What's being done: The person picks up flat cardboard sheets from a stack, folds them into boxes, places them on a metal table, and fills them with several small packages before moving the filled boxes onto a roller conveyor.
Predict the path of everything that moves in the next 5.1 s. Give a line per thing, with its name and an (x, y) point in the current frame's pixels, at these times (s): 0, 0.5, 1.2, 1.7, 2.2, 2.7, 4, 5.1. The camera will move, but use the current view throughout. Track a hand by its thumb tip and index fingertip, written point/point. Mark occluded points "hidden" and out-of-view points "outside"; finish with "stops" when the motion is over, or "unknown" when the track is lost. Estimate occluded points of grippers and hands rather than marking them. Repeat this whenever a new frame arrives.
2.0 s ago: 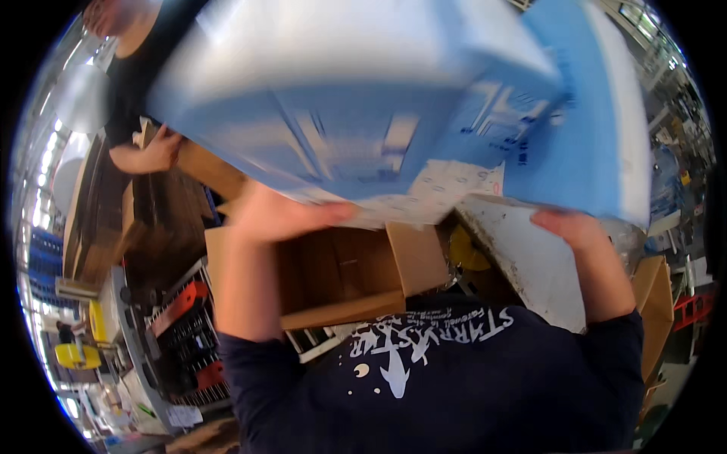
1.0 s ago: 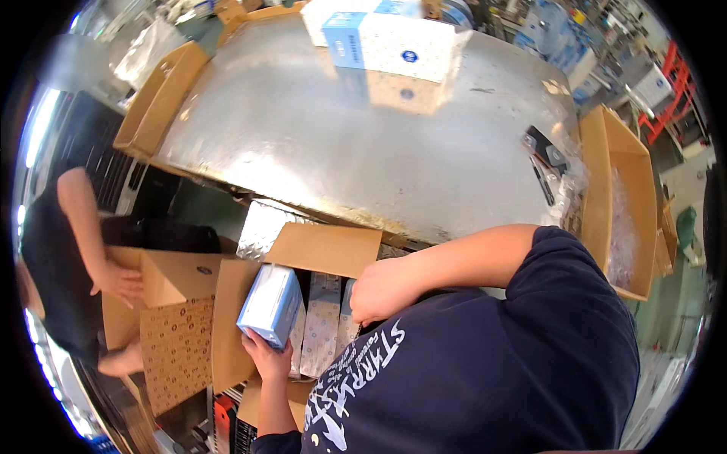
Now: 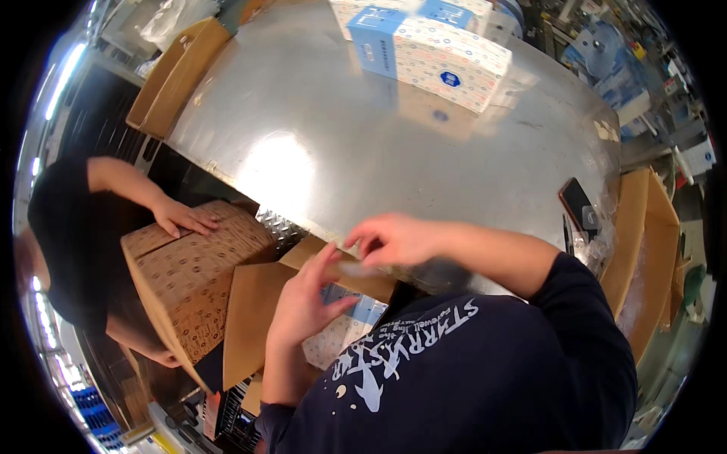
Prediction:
brown and navy cardboard box: (293, 323) (293, 323) (293, 323) (293, 323) (293, 323) (293, 323) (293, 323) (297, 363)
bunch of three blue and white tissue packs: (426, 51) (426, 51) (425, 61) (405, 63) (436, 152) (412, 153) (330, 344) (286, 348)
left hand: (347, 292)/(338, 266) (312, 317)/(315, 315) (306, 327)/(308, 330) (285, 270)/(284, 281) (383, 213)/(376, 181) (371, 224)/(347, 175) (277, 366)/(263, 357) (317, 386)/(275, 378)
right hand: (374, 257)/(357, 242) (476, 77)/(475, 49) (465, 52)/(473, 39) (462, 47)/(457, 17) (522, 181)/(518, 140) (509, 112)/(468, 119) (329, 330)/(304, 307) (242, 325)/(229, 312)

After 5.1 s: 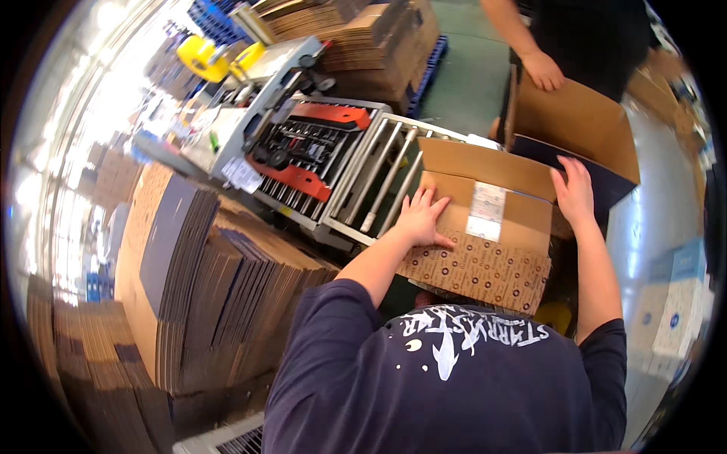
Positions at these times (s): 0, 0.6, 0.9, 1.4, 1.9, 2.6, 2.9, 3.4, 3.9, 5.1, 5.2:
brown and navy cardboard box: (483, 227) (457, 191) (370, 148) (312, 134) (287, 132) (251, 160) hidden hidden hidden hidden hidden
brown and navy cardboard box: (153, 244) (153, 244) (153, 244) (153, 244) (153, 244) (152, 280) (183, 225) (412, 203) (446, 180) (533, 213) (524, 219)
left hand: (444, 246)/(442, 198) (414, 156)/(411, 148) (365, 145)/(358, 127) (316, 129)/(311, 125) (306, 153)/(299, 138) (190, 283)/(176, 277) (310, 332)/(283, 341) (504, 302)/(507, 280) (441, 161)/(444, 139) (493, 240)/(502, 186) (480, 229)/(472, 169)
right hand: (548, 179)/(554, 165) (503, 213)/(526, 204) (420, 157)/(444, 146) (351, 123)/(371, 109) (438, 244)/(442, 249) (507, 282)/(507, 277) (509, 236)/(504, 225) (529, 349)/(531, 279) (572, 231)/(583, 185) (595, 164)/(591, 135) (587, 177)/(597, 150)

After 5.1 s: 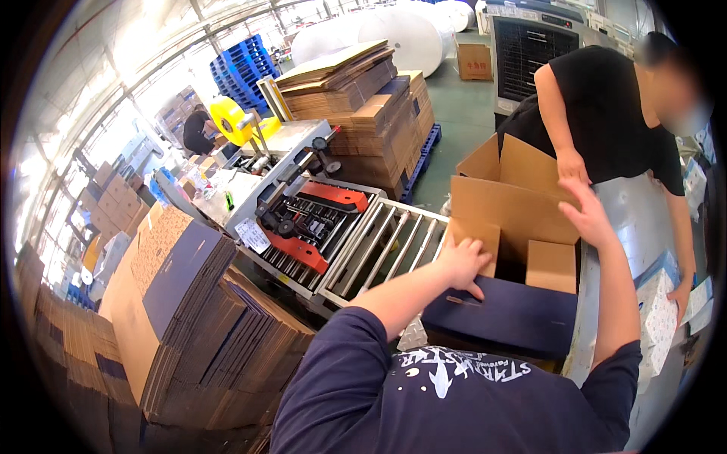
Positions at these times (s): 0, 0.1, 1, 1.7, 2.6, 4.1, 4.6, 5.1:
brown and navy cardboard box: (511, 272) (506, 279) (462, 279) (441, 264) (481, 295) (604, 285) stops
bunch of three blue and white tissue packs: hidden hidden hidden hidden (678, 313) (678, 306) (668, 301) (625, 335)
left hand: (477, 296)/(485, 252) (466, 289)/(460, 240) (368, 282)/(366, 283) (407, 274)/(414, 261) (392, 313)/(389, 275) (417, 312)/(403, 305) (608, 292)/(609, 281) (599, 306)/(595, 303)
right hand: (559, 222)/(556, 199) (554, 234)/(562, 211) (572, 309)/(561, 307) (524, 289)/(536, 272) (530, 328)/(539, 308) unknown

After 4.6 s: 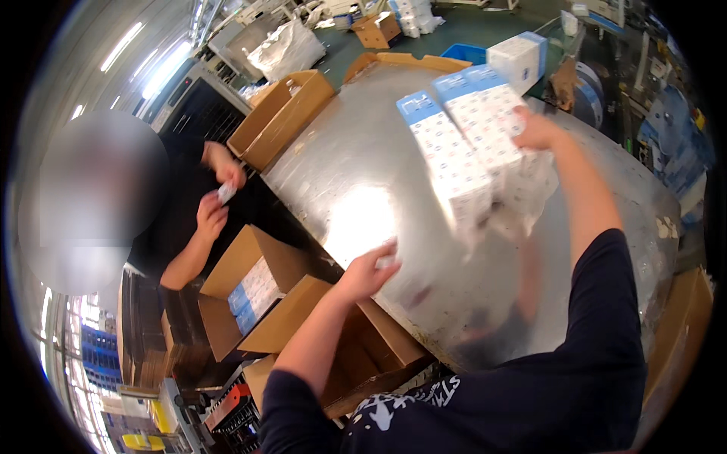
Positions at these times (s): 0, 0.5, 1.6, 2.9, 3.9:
bunch of three blue and white tissue packs: (471, 142) (462, 261) (257, 393) (369, 400) (365, 369)
left hand: (394, 266)/(387, 249) (402, 288)/(405, 276) (206, 419)/(210, 387) (390, 388)/(385, 383) (364, 373)/(365, 375)
right hand: (516, 145)/(517, 109) (522, 239)/(525, 218) (390, 447)/(380, 420) (531, 301)/(532, 295) (418, 355)/(394, 348)

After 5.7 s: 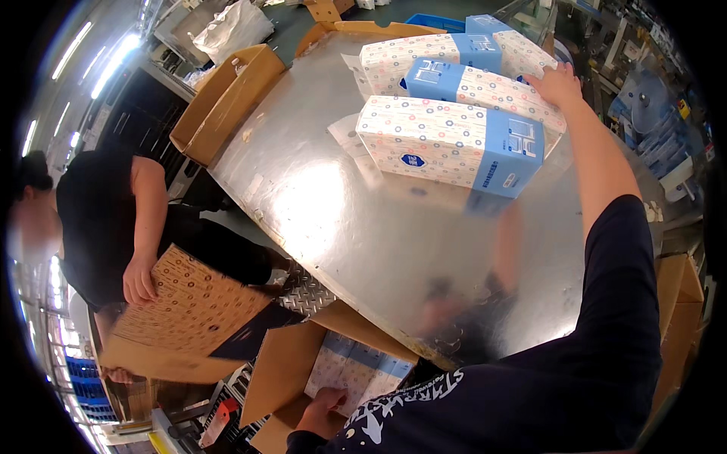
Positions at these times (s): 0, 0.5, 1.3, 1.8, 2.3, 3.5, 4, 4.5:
bunch of three blue and white tissue packs: (483, 74) (483, 100) (522, 275) (362, 357) (339, 383) (331, 412) stops
left hand: (344, 389)/(344, 397) (353, 297)/(346, 282) (467, 334)/(455, 297) outside/(210, 410) (275, 403)/(265, 389) (327, 450)/(310, 433) (356, 423)/(344, 399) (352, 418)/(341, 393)
right hand: (526, 75)/(544, 63) (548, 105)/(548, 73) (585, 255)/(565, 247) (480, 411)/(455, 347) (403, 397)/(391, 370) (636, 260)/(637, 249) (634, 226)/(642, 208) (640, 272)/(641, 267)

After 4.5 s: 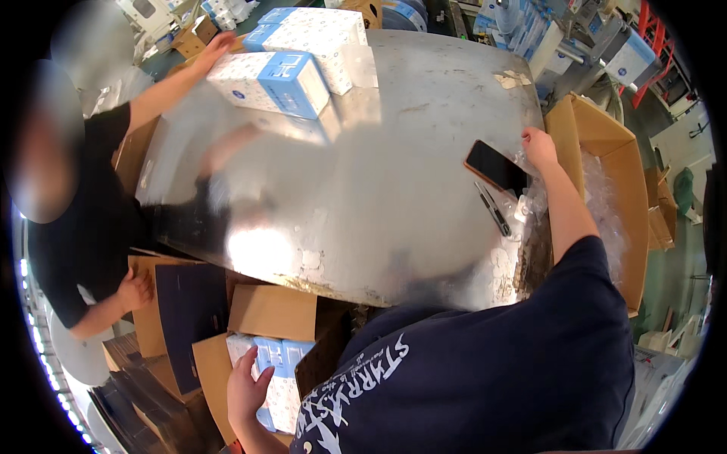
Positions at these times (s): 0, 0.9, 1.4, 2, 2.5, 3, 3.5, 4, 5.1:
brown and navy cardboard box: (267, 363) (267, 363) (267, 363) (277, 392) (258, 415) (253, 421) outside outside outside
bunch of three blue and white tissue packs: (269, 380) (269, 380) (269, 380) (269, 380) (253, 406) hidden hidden hidden hidden
small white paper slip: (525, 138) (268, 407) hidden hidden hidden hidden hidden hidden hidden
left hand: (271, 372)/(254, 351) (262, 412)/(267, 397) (274, 393)/(257, 387) (301, 429)/(297, 424) (291, 416)/(260, 420) (242, 424)/(239, 423) (243, 453)/outside outside outside
right hand: (525, 141)/(524, 137) (277, 402)/(263, 402) (283, 337)/(274, 326) (261, 313)/(262, 309) (218, 375)/(199, 377) (275, 374)/(254, 368) (242, 429)/(226, 428) outside (322, 370)/(318, 367)

